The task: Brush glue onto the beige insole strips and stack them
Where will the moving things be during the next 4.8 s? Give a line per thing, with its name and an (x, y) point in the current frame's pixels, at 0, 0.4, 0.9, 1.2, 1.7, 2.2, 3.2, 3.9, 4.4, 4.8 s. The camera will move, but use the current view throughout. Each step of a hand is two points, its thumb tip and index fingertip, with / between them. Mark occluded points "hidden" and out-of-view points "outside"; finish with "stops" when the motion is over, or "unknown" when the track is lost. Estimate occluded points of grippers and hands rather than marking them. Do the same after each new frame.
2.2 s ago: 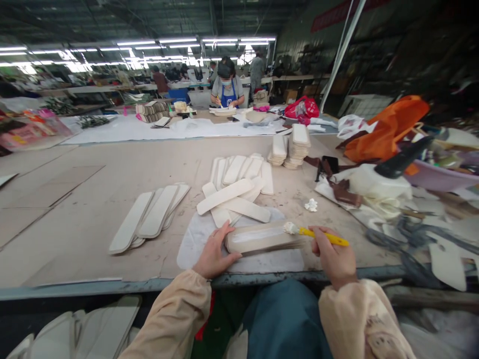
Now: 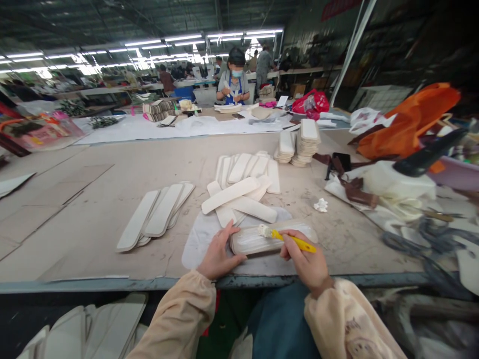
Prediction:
yellow glue brush: (287, 239) (335, 238) (327, 239) (361, 240) (363, 238) (359, 237) (350, 238) (346, 239) (347, 231) (342, 234)
white insole strip: (231, 194) (231, 194) (231, 194) (231, 194) (235, 191) (233, 192) (233, 191) (232, 191) (280, 228) (291, 231)
left hand: (244, 257)/(233, 220) (243, 255)/(233, 220) (244, 256)/(234, 222) (232, 242)/(229, 222) (225, 205)/(225, 198) (220, 199)/(221, 201) (219, 203)/(218, 197) (213, 199)/(213, 198) (257, 225)/(257, 227) (256, 243)/(258, 229)
right hand: (284, 236)/(279, 236) (331, 232)/(326, 233) (327, 232)/(320, 233) (363, 230)/(350, 228) (367, 232)/(353, 228) (362, 231)/(349, 228) (351, 231)/(342, 227) (346, 231)/(338, 227) (334, 241)/(344, 232) (317, 229)/(336, 229)

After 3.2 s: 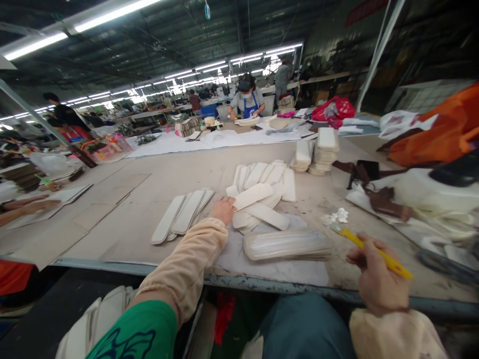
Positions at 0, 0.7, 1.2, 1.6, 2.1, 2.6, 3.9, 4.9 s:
yellow glue brush: (368, 248) (363, 249) (361, 239) (358, 243) (339, 235) (342, 234) (329, 237) (341, 236)
white insole strip: (249, 197) (248, 198) (290, 232) (303, 237) (293, 238) (292, 240) (284, 242) (287, 243)
left hand: (236, 208)/(235, 203) (230, 204)/(231, 203) (268, 228)/(268, 229) (267, 244)/(270, 233) (256, 243)/(252, 235) (255, 245)/(254, 235) (253, 241)/(255, 237) (246, 238)/(241, 247)
right hand: (367, 240)/(360, 237) (362, 239)/(356, 236) (344, 248)/(359, 241) (330, 236)/(352, 238) (318, 236)/(335, 234) (319, 235)/(337, 234) (316, 240)/(319, 239) (320, 238)/(330, 237)

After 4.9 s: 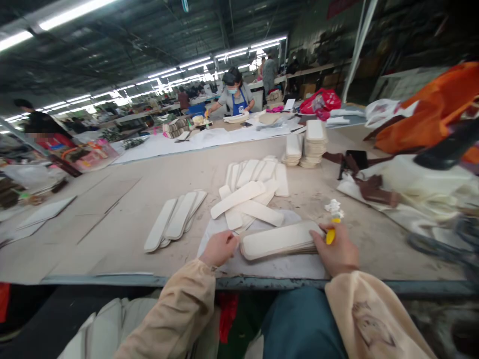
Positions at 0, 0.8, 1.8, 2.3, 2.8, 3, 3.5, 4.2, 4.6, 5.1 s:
yellow glue brush: (333, 226) (331, 228) (347, 232) (351, 232) (336, 235) (331, 235) (331, 238) (321, 241) (318, 242) (314, 242)
beige insole strip: hidden hidden (314, 238) (316, 240) (277, 212) (271, 214) (274, 218) (263, 222) (261, 223) (227, 235)
white insole strip: (281, 238) (281, 239) (314, 235) (316, 237) (277, 211) (271, 213) (274, 216) (263, 221) (261, 222) (227, 234)
left hand: (240, 238)/(236, 248) (245, 251)/(240, 263) (311, 206)/(303, 207) (317, 210)/(311, 205) (250, 171)/(248, 173) (245, 177)/(244, 178) (244, 178)/(243, 182) (249, 197)/(246, 196) (248, 202)/(244, 199) (222, 225)/(220, 213)
right hand: (313, 231)/(323, 229) (311, 232)/(320, 228) (324, 239)/(343, 239) (326, 237)/(345, 235) (309, 246)/(330, 237) (306, 246)/(324, 239) (307, 245)/(324, 237) (298, 250)/(316, 240) (293, 250)/(312, 241) unknown

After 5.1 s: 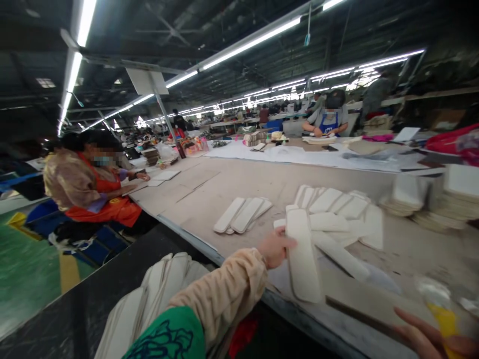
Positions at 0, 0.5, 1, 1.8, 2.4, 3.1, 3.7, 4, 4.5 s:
yellow glue brush: (450, 338) (440, 334) (459, 349) (346, 288) (473, 349) (354, 298) outside outside (378, 329)
beige insole strip: (303, 255) (233, 216) stops
white insole strip: (303, 254) (233, 215) stops
left hand: (303, 243)/(299, 230) (246, 201)/(244, 197) (315, 300)/(318, 260) (319, 297)/(312, 247) (317, 291)/(314, 249) (320, 299)/(315, 251) (317, 292)/(314, 251) stops

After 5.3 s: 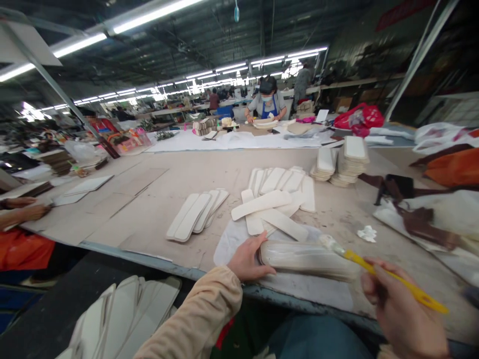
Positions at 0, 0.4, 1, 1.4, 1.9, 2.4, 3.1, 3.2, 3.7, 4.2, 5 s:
yellow glue brush: (380, 272) (416, 279) (415, 276) (405, 266) (379, 252) (372, 255) (367, 251) (368, 252) (368, 253) (365, 252) (343, 258)
white insole strip: (261, 203) (261, 203) (266, 203) (308, 229) (318, 253) (315, 248) (310, 249) (310, 249) (304, 253) (301, 252) (294, 253)
left hand: (274, 273)/(266, 232) (251, 214)/(249, 210) (245, 210)/(246, 210) (286, 227)/(283, 233) (276, 245)/(280, 234) (264, 238)/(264, 234) (265, 251)/(264, 241) (265, 251)/(264, 241) stops
right hand: (370, 264)/(363, 261) (409, 268)/(401, 263) (408, 266)/(396, 262) (394, 266)/(401, 262) (347, 248)/(374, 251) (343, 243)/(370, 250) (336, 247)/(362, 250) (338, 248)/(362, 252) (343, 254)/(357, 255) (344, 254)/(355, 253) (328, 263)/(330, 256)

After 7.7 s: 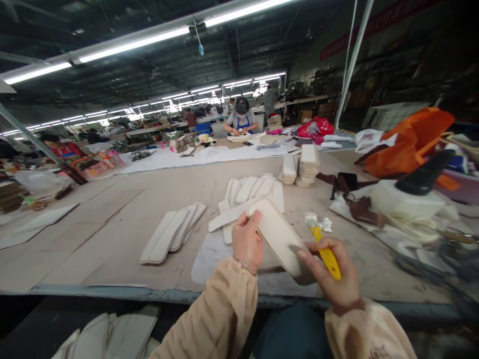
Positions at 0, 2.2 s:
beige insole strip: (281, 241) (252, 254)
white insole strip: (281, 239) (252, 253)
left hand: (262, 209)/(259, 208) (248, 248)/(244, 238)

